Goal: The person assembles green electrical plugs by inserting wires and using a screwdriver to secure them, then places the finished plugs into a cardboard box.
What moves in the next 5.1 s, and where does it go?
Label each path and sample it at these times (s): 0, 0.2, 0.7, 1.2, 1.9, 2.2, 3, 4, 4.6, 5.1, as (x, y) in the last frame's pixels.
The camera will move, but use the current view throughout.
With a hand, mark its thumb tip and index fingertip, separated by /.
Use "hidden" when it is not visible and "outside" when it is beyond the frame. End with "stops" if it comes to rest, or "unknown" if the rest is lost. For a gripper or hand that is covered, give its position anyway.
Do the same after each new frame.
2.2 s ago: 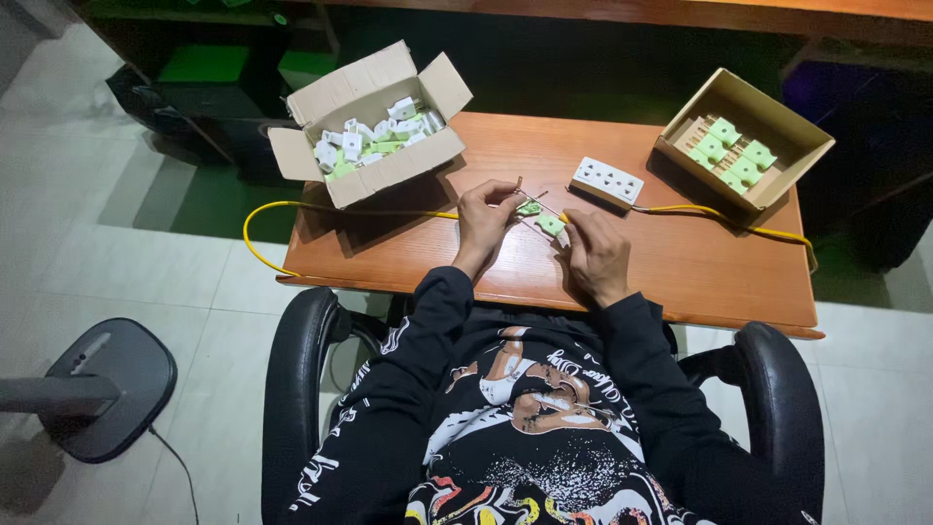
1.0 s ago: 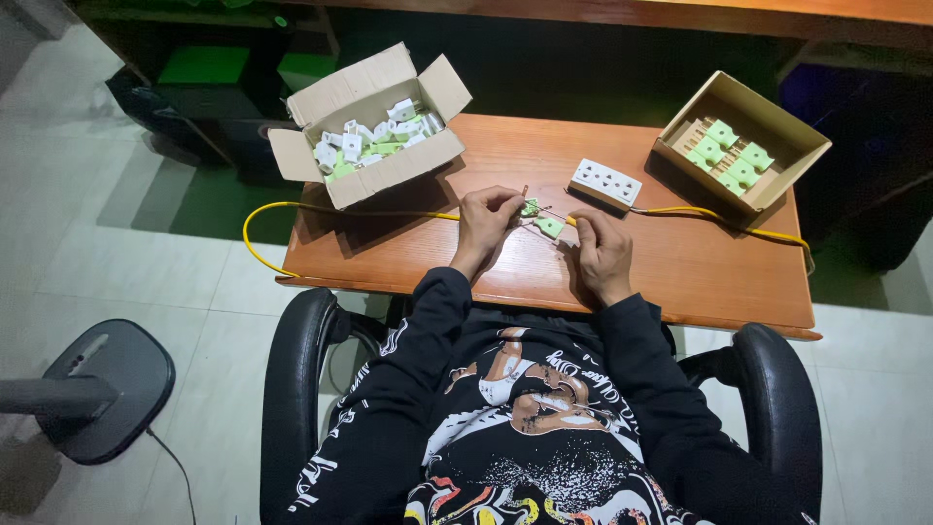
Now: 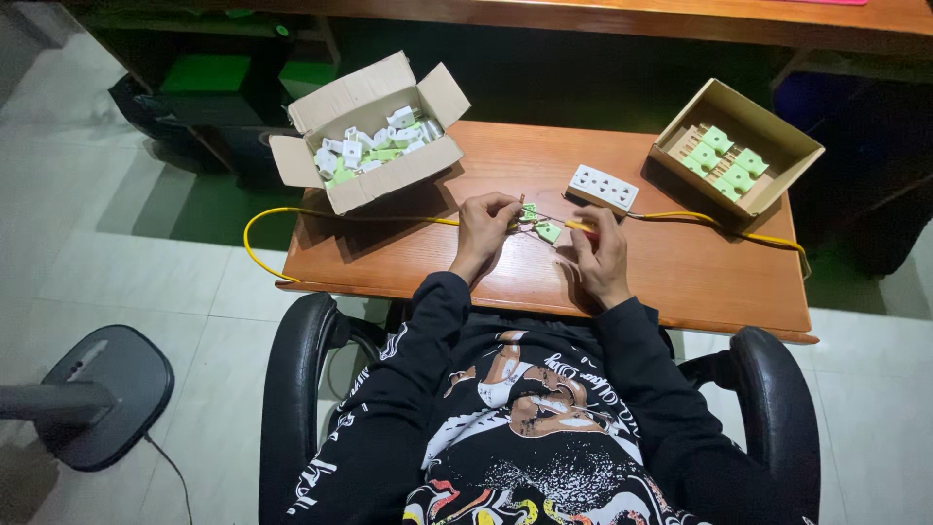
left hand: (519, 205)/(521, 202) (519, 206)/(522, 202) (520, 207)/(523, 203) (521, 207)/(524, 204) (522, 205)/(522, 182) (520, 202)/(520, 177) (523, 205)/(522, 196) stops
right hand: (573, 224)/(573, 211) (575, 222)/(571, 220) (583, 221)/(574, 222) (568, 225)/(571, 213) (576, 217)/(576, 209) (581, 217)/(581, 207) (570, 226)/(568, 219) (561, 229)/(560, 220) stops

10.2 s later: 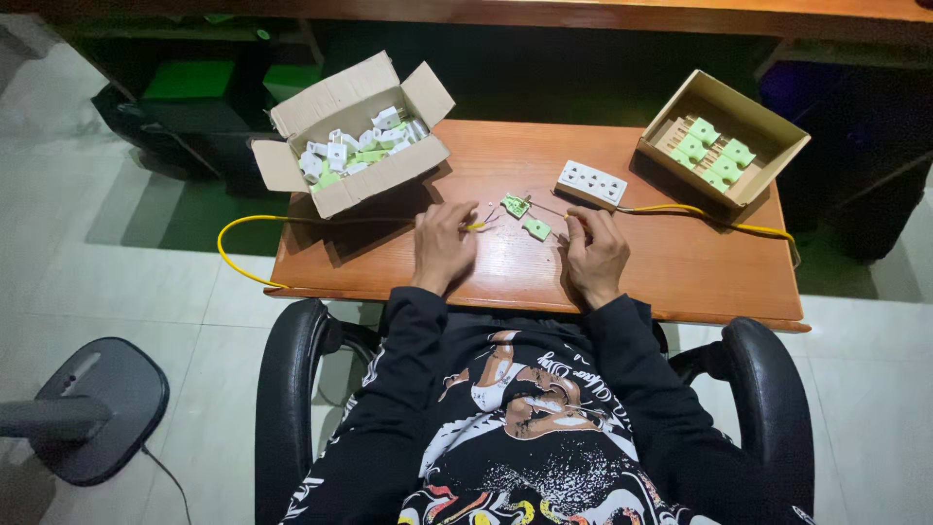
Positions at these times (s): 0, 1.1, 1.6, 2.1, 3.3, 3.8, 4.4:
left hand: (471, 235)/(478, 208) (525, 205)/(525, 201) (521, 198)/(525, 189) stops
right hand: (567, 215)/(568, 210) (570, 214)/(570, 210) (569, 216)/(567, 209) (566, 217)/(564, 211) (559, 220)/(583, 218) (564, 216)/(585, 214) (561, 219)/(583, 223)

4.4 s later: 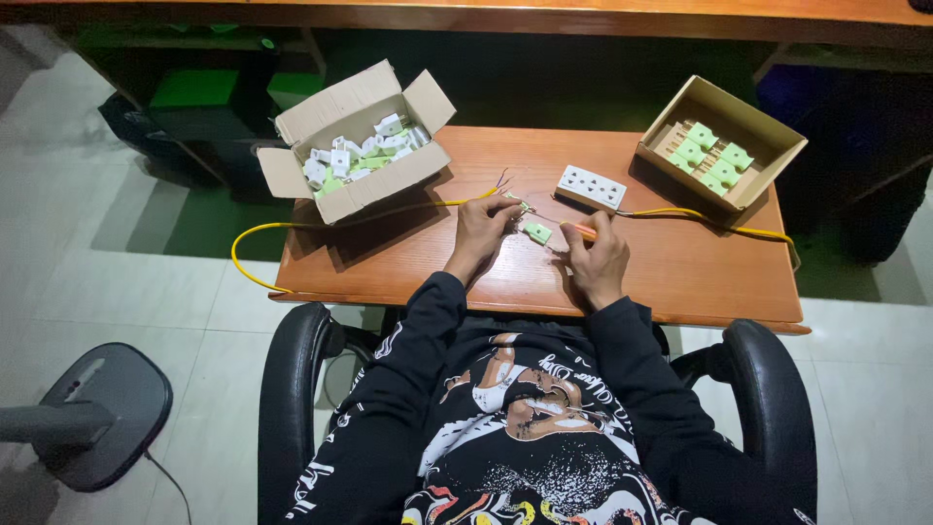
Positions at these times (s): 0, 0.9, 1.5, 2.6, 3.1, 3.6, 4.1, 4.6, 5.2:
yellow-orange screwdriver: (564, 223) (566, 223) (566, 221) (565, 228) (557, 222) (542, 200) stops
left hand: (521, 209)/(522, 198) (525, 215)/(528, 204) (521, 211)/(525, 201) (524, 210)/(527, 202) (528, 212)/(528, 205) (511, 206)/(514, 187) (515, 229)/(528, 201) (516, 226)/(527, 203) (519, 222)/(525, 198)
right hand: (562, 223)/(584, 226) (564, 221)/(586, 219) (563, 222)/(585, 227) (563, 230)/(576, 226) (550, 226)/(553, 215) (530, 210)/(535, 210) (530, 212)/(531, 211) (533, 215)/(531, 209) (528, 204)/(530, 210)

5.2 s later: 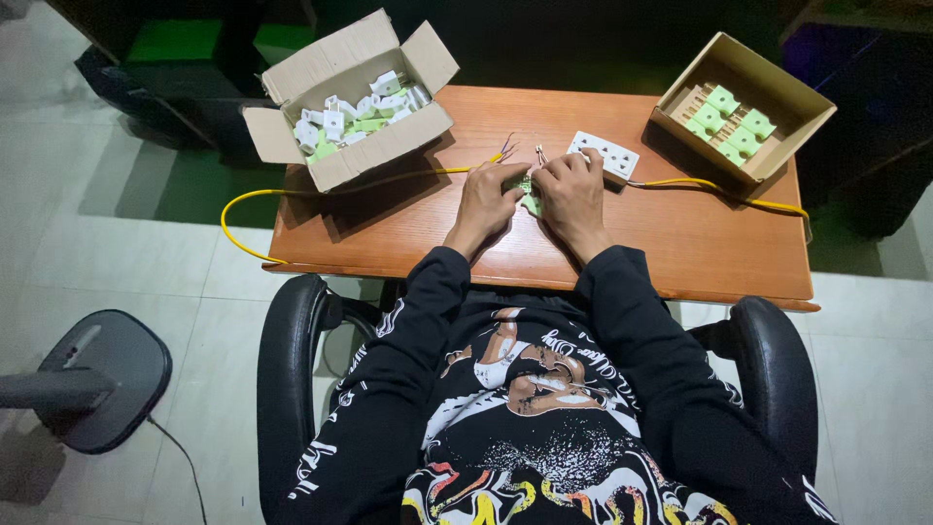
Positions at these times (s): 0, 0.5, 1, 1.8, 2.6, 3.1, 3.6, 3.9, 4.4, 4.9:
yellow-orange screwdriver: (545, 165) (544, 164) (559, 178) (572, 169) (557, 180) (559, 183) (574, 186) stops
left hand: (524, 191)/(531, 166) (525, 191)/(530, 165) (538, 158)/(542, 142) (533, 152)/(535, 146) (519, 161)/(520, 154) (523, 168)/(522, 165) (528, 176)/(530, 173) stops
right hand: (534, 172)/(536, 178) (534, 177)/(531, 171) (558, 182)/(559, 176) (575, 178)/(576, 174) (562, 183)/(559, 179) (561, 185)/(558, 180) (579, 181)/(592, 167) (573, 180)/(586, 176) (570, 179)/(591, 177) (566, 180)/(595, 171)

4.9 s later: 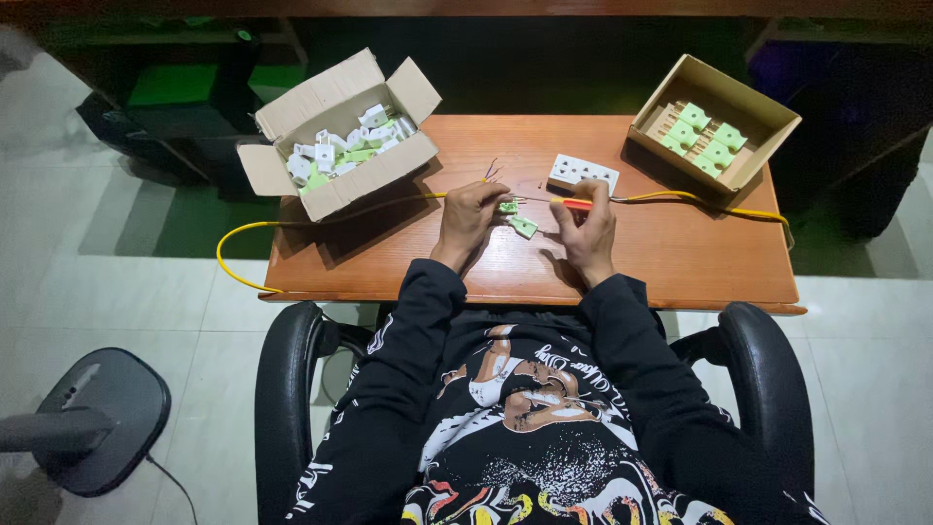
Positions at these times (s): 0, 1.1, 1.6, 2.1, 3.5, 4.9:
yellow-orange screwdriver: (557, 201) (547, 207) (564, 199) (545, 204) (529, 190) (529, 189)
right hand: (549, 199)/(577, 190) (540, 210)/(565, 207) (572, 194)/(575, 193) (542, 214)/(552, 201) (517, 211)/(520, 211) (522, 205)/(522, 211)

